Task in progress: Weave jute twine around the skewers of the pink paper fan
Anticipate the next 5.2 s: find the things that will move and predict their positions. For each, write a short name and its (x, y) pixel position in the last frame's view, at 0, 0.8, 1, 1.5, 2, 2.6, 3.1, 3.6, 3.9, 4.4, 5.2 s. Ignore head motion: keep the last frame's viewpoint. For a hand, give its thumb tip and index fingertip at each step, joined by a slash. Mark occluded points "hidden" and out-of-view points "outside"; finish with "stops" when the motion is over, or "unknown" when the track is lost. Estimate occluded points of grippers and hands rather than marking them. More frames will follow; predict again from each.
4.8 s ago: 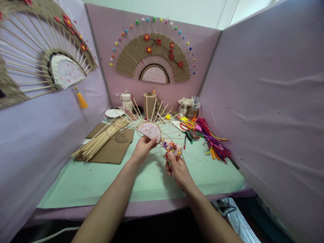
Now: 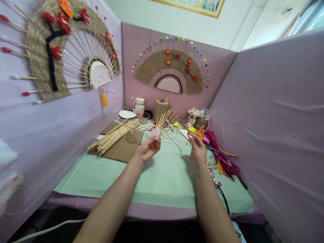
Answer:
pink paper fan with skewers: (155, 132) (158, 133) (158, 134) (158, 133) (160, 135) (156, 133) (159, 134) (157, 133) (158, 133) (172, 148) (174, 136)
jute twine strand: (178, 144) (173, 143) (172, 144) (170, 150) (169, 155) (171, 150) (171, 152) (170, 151) (173, 154) (157, 137) (172, 161)
left hand: (156, 136)/(156, 137) (162, 139)/(160, 138) (163, 140)/(161, 138) (161, 138)/(160, 138) (164, 141)/(162, 140) (158, 137)/(158, 138) (162, 140)/(161, 140) (158, 137)/(158, 138) (158, 138)/(159, 137) (169, 154)/(173, 154) (165, 139)/(162, 132)
right hand: (191, 138)/(192, 136) (175, 146)/(173, 145) (174, 147)/(172, 146) (176, 145)/(174, 144) (174, 147)/(171, 146) (178, 144)/(175, 144) (177, 145)/(174, 144) (179, 144)/(176, 144) (183, 143)/(181, 142) (176, 143)/(171, 141) (180, 141)/(181, 143)

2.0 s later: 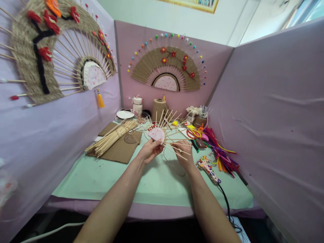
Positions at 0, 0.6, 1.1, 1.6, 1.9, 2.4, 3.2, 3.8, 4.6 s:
pink paper fan with skewers: (157, 134) (154, 133) (157, 134) (155, 132) (156, 132) (170, 147) (172, 136) (168, 137) (165, 137)
jute twine strand: (167, 154) (169, 150) (169, 151) (169, 150) (172, 153) (154, 137) (171, 160) (167, 160) (170, 143)
left hand: (162, 140)/(160, 139) (156, 137)/(156, 138) (160, 140)/(159, 140) (156, 137)/(156, 138) (156, 137)/(157, 137) (167, 153)/(171, 153) (163, 139)/(160, 132) (160, 138)/(160, 134) (159, 137)/(158, 135)
right hand: (172, 146)/(169, 146) (176, 143)/(174, 143) (175, 144)/(173, 143) (177, 142)/(174, 142) (182, 142)/(180, 141) (174, 142)/(169, 140) (178, 140)/(180, 141) (176, 139)/(168, 143) (169, 143)/(168, 145)

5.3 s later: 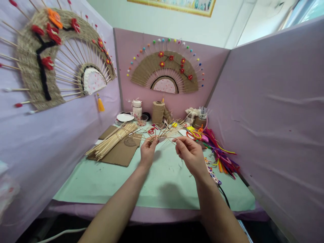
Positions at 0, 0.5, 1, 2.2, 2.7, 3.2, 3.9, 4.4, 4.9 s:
jute twine strand: (171, 140) (177, 147) (175, 145) (171, 148) (172, 146) (175, 143) (178, 147) (170, 148) (165, 152)
left hand: (157, 139)/(157, 136) (158, 140)/(158, 136) (154, 138)/(154, 137) (152, 138)/(151, 138) (151, 137)/(150, 138) (152, 136)/(148, 136) (152, 136)/(148, 135) (147, 137)/(146, 137) (150, 139)/(148, 137)
right hand: (177, 142)/(173, 142) (186, 128)/(184, 132) (178, 143)/(176, 147) (174, 147)/(172, 151) (175, 145)/(173, 148) (180, 141)/(178, 144) (187, 135)/(185, 138) (172, 149)/(171, 152) (165, 153)/(163, 152)

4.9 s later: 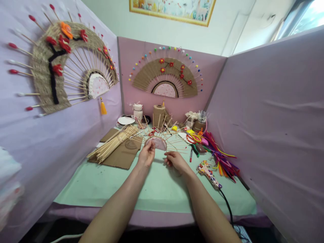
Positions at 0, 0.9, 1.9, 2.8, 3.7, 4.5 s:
pink paper fan with skewers: (156, 143) (152, 144) (151, 144) (149, 143) (158, 144) (167, 141)
jute twine strand: (166, 155) (163, 154) (174, 146) (170, 150) (183, 159) (186, 159)
left hand: (150, 142)/(149, 140) (148, 139)/(146, 139) (151, 139)/(143, 138) (146, 138)/(143, 139) (156, 142)/(154, 140) (164, 148)/(153, 139)
right hand: (166, 156)/(164, 155) (165, 158)/(164, 155) (178, 142)/(175, 145) (172, 150)/(172, 154) (164, 148)/(162, 144) (173, 146)/(171, 145)

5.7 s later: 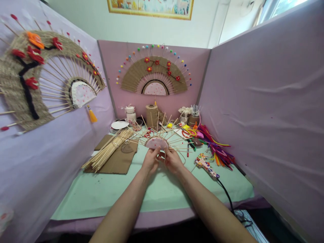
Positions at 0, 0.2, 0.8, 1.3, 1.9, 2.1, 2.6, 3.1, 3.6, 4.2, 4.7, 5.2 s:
pink paper fan with skewers: (157, 143) (149, 142) (137, 139) (137, 141) (138, 141) (134, 140) (135, 142) (145, 143) (160, 148) (161, 149) (159, 148) (148, 144)
jute twine strand: (182, 156) (174, 149) (164, 143) (171, 146) (170, 146) (169, 146) (157, 149) (165, 144) (170, 142) (171, 143) (169, 144) (163, 148)
left hand: (161, 146)/(160, 143) (151, 142)/(149, 140) (138, 138)/(136, 137) (139, 138)/(137, 136) (139, 139)/(141, 138) (136, 139)/(135, 137) (134, 139)/(137, 136) (143, 140)/(150, 138) (160, 146)/(162, 143) (161, 146)/(163, 144) (160, 145)/(160, 143) (148, 141)/(148, 138)
right hand: (165, 146)/(162, 145) (164, 146)/(157, 150) (174, 143)/(173, 143) (180, 141)/(181, 141) (175, 141)/(177, 143) (174, 143)/(175, 144) (162, 155)/(163, 158) (165, 154)/(164, 153) (168, 147)/(169, 142) (168, 146)/(169, 144) (168, 146)/(169, 144) (161, 152)/(158, 153)

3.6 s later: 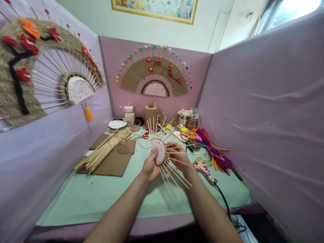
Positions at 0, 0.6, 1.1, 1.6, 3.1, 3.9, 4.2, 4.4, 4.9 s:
pink paper fan with skewers: (159, 151) (160, 151) (157, 150) (146, 146) (137, 144) (135, 144) (142, 146) (146, 146) (152, 147)
jute twine strand: (170, 145) (170, 146) (168, 147) (162, 151) (160, 146) (153, 159) (153, 163) (155, 162) (162, 166)
left hand: (158, 148)/(161, 145) (159, 148)/(162, 146) (158, 147)/(159, 145) (146, 143)/(146, 139) (136, 140)/(135, 138) (132, 142)/(137, 139) (140, 143)/(146, 141) (145, 143)/(146, 140) (151, 146)/(150, 142)
right hand: (167, 150)/(168, 145) (167, 149)/(168, 147) (167, 149)/(168, 147) (160, 155)/(156, 155) (170, 147)/(170, 149) (156, 168)/(158, 170) (154, 173)/(156, 175) (156, 169)/(156, 171) (169, 149)/(167, 146)

